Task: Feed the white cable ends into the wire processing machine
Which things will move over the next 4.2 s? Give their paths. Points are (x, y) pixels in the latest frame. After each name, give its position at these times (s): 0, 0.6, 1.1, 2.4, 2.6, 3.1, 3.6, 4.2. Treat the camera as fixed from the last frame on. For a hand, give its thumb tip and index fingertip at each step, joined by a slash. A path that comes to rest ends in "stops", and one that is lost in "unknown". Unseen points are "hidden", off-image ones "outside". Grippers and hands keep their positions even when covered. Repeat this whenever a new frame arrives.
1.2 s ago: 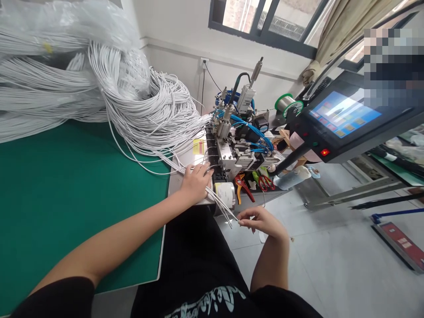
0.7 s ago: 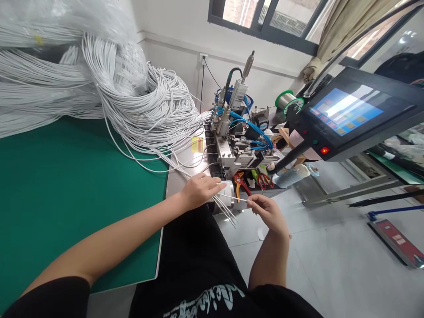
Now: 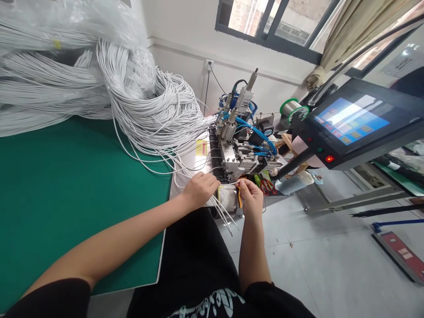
white cable: hidden hidden hidden (228, 212) (227, 213) (237, 198) (232, 187) (227, 178)
left hand: (217, 183)/(216, 186) (212, 181)/(221, 179) (211, 181)/(218, 178) (209, 179)/(220, 174) (209, 179)/(219, 174) (223, 195)/(227, 191) (219, 189)/(224, 188) (212, 185)/(222, 179)
right hand: (242, 181)/(237, 181) (234, 180)/(234, 182) (232, 177)/(234, 184) (238, 220)/(239, 225) (236, 231)/(237, 231) (249, 205)/(249, 209) (245, 181)/(243, 186) (234, 178)/(236, 184)

